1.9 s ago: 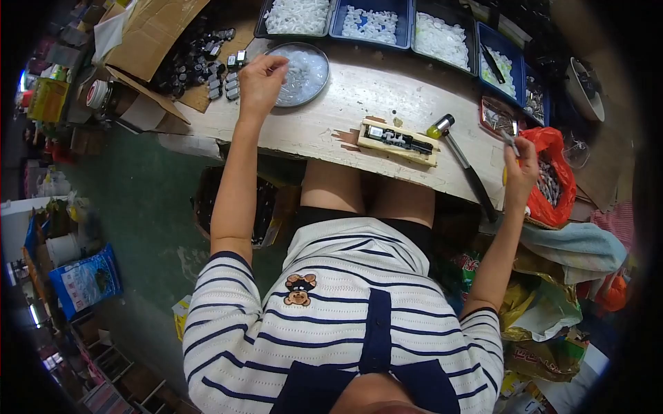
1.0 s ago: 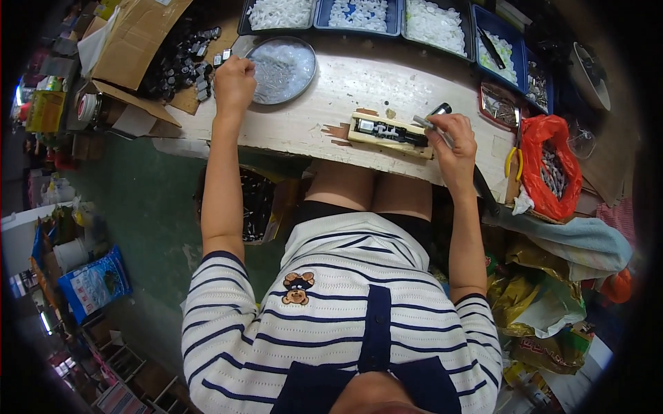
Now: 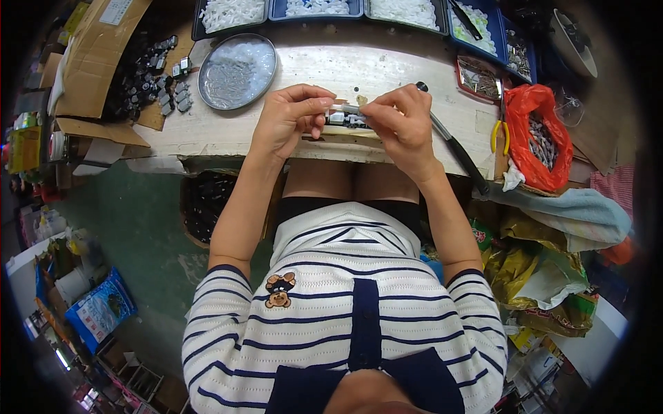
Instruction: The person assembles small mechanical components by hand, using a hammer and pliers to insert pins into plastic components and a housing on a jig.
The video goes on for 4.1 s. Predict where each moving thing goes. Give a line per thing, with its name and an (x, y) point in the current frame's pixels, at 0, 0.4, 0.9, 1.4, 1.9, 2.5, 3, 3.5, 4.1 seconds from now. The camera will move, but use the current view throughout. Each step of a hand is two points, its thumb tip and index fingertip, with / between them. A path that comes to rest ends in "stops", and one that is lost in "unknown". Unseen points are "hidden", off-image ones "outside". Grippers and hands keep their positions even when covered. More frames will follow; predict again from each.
black plastic housing: (354, 121) (354, 121) (354, 121) (354, 121) (354, 121) (354, 121) (354, 121) (363, 122) (374, 123)
black plastic cover: (465, 20) (465, 20) (465, 20) (465, 20) (465, 20) (465, 20) (473, 8) (433, 107) (402, 118)
gray cylindrical component: (351, 109) (393, 114) (390, 122) (386, 122) (385, 122) (379, 124) (389, 126) hidden hidden
small white plastic stem: (337, 107) (377, 112) (372, 119) (369, 118) (369, 120) (365, 121) hidden hidden hidden
left hand: (328, 99)/(331, 96) (345, 112)/(345, 101) (364, 128)/(364, 110) (363, 127)/(364, 108) (362, 128)/(363, 124) (358, 130)/(360, 126) (362, 129)/(365, 125) (368, 127)/(373, 102) (341, 129)/(365, 112)
right hand: (372, 118)/(367, 111) (403, 123)/(404, 113) (402, 130)/(405, 121) (398, 132)/(399, 122) (403, 129)/(399, 120) (410, 122)/(400, 114) (466, 15)/(470, 8) (394, 120)/(392, 96) (431, 120)/(435, 110)

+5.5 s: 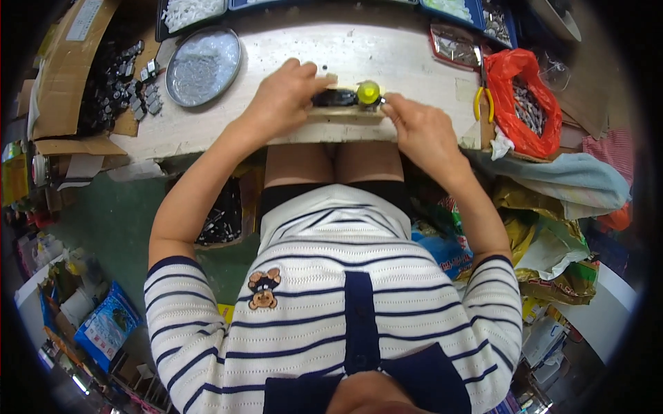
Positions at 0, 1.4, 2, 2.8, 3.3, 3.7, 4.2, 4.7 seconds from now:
yellow-tipped hammer: (406, 117) (432, 102) stops
yellow-handled pliers: (484, 95) (484, 95) (487, 87) (357, 114) (378, 110) (458, 85) (484, 71) (482, 73)
black plastic housing: (340, 101) (349, 101) (318, 92) (309, 107) (276, 166) hidden hidden hidden
black plastic cover: (338, 97) (357, 93) (325, 86) (305, 105) (268, 169) hidden hidden hidden
left hand: (303, 101)/(336, 81) (333, 112)/(341, 78) (311, 67)/(318, 54) (321, 104)/(320, 93) (278, 171)/(278, 163) (220, 203)/(220, 195) (228, 213)/(226, 205) (155, 135)/(148, 129)
right hand: (389, 115)/(392, 107) (403, 78)/(406, 70) (478, 94)/(488, 96) (362, 135)/(374, 127) (378, 123)/(383, 109) (452, 86)/(459, 82) (475, 70)/(490, 71) (477, 80)/(489, 76)

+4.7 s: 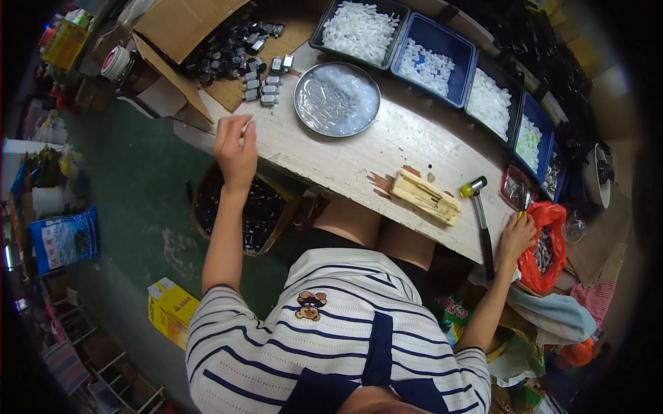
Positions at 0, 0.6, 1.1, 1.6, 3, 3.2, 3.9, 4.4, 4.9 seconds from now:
small gray block component: hidden hidden hidden (342, 142) (404, 186) stops
small white plastic piece: hidden hidden hidden hidden hidden hidden (418, 52) (437, 178) (434, 184)
thin metal pin: hidden hidden hidden hidden hidden hidden hidden (462, 186) (444, 182)
left hand: (254, 128)/(251, 119) (276, 117)/(273, 109) (271, 120)/(271, 106) (343, 152)/(342, 136) (401, 183)/(399, 179) (423, 120)/(417, 106) (424, 50)/(422, 51) (443, 187)/(448, 173) (443, 194)/(450, 173)
right hand: (516, 215)/(525, 214) (498, 76)/(504, 67) (486, 27)/(482, 9) (405, 207)/(410, 180) (430, 188)/(425, 182) (491, 179)/(490, 173) (514, 182)/(513, 177) (469, 186)/(470, 178) (449, 188)/(450, 182)

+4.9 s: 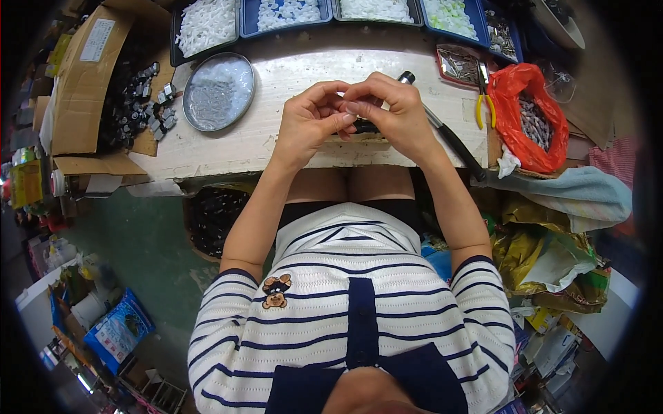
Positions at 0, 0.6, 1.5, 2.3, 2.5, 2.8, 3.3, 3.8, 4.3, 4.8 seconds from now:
small white plastic piece: (345, 110) (339, 106) (331, 128) (331, 128) (331, 128) (331, 128) (331, 128) hidden hidden hidden
small white plastic piece: hidden hidden hidden hidden hidden hidden outside (377, 82) (368, 89) (363, 103)
thin metal pin: hidden hidden hidden hidden hidden hidden hidden (383, 80) (372, 89) (365, 104)
left hand: (353, 116)/(352, 89) (337, 115)/(337, 99) (353, 83)/(352, 74) outside outside outside outside (370, 87)/(376, 94) (365, 95)/(369, 106) (357, 107)/(359, 101)
right hand: (356, 106)/(353, 99) (347, 110)/(350, 107) (437, 63)/(438, 60) (454, 65)/(452, 62) (456, 64)/(455, 60) (451, 62)/(450, 58) (451, 66)/(451, 63) (389, 78)/(385, 74) (382, 92)/(383, 87) (374, 99)/(371, 99)

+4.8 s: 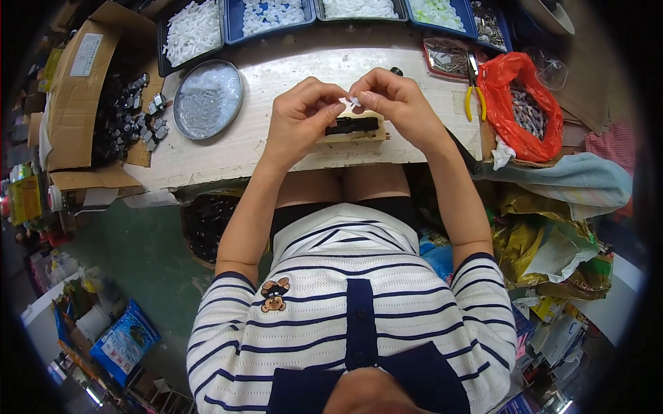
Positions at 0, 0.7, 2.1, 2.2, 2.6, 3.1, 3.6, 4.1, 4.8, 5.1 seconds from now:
small white plastic piece: (349, 102) (338, 115) (321, 131) (321, 131) (321, 131) hidden hidden hidden hidden hidden
small white plastic piece: hidden hidden hidden hidden (433, 8) (383, 58) (346, 112) (337, 115) (337, 125) (338, 125)
thin metal pin: (351, 103) (339, 115) hidden hidden hidden hidden hidden hidden hidden hidden
thin metal pin: hidden hidden hidden hidden hidden hidden (354, 102) (339, 110) hidden hidden
left hand: (343, 107)/(345, 101) (330, 116)/(332, 110) (413, 32)/(410, 29) (426, 19)/(422, 14) (433, 13)/(432, 7) (378, 53)/(383, 46) (343, 118)/(339, 107) (332, 124)/(332, 108) (318, 127)/(318, 115) (330, 133)/(327, 127)
right hand: (360, 98)/(358, 98) (349, 119)/(351, 113) (448, 67)/(448, 64) (441, 61)/(444, 59) (441, 63)/(437, 59) (449, 60)/(446, 54) (362, 99)/(356, 96) (345, 108)/(340, 108) (350, 124)/(352, 121) (350, 127)/(350, 125)

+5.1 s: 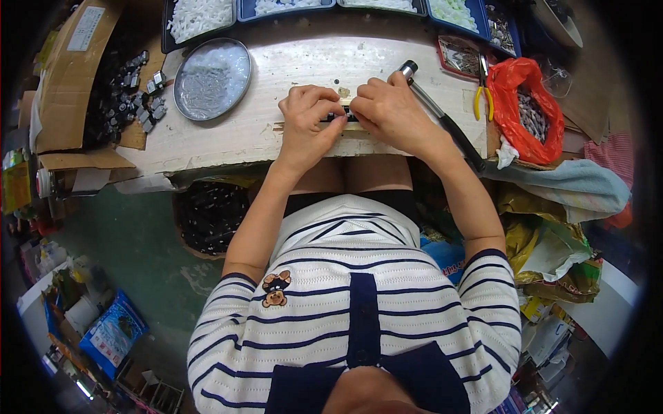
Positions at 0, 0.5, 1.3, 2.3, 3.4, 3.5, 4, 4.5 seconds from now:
small white plastic stem: hidden hidden hidden hidden hidden hidden outside (196, 72)
left hand: (341, 120)/(339, 114) (344, 117)/(342, 112) (339, 113)/(341, 98) outside outside outside outside (196, 76)/(194, 71)
right hand: (363, 116)/(363, 114) (384, 97)/(383, 95) (517, 88)/(523, 85) (526, 88)/(527, 94) (512, 88)/(515, 83) (511, 87)/(514, 82) (512, 80)/(515, 74) (534, 93)/(535, 88)

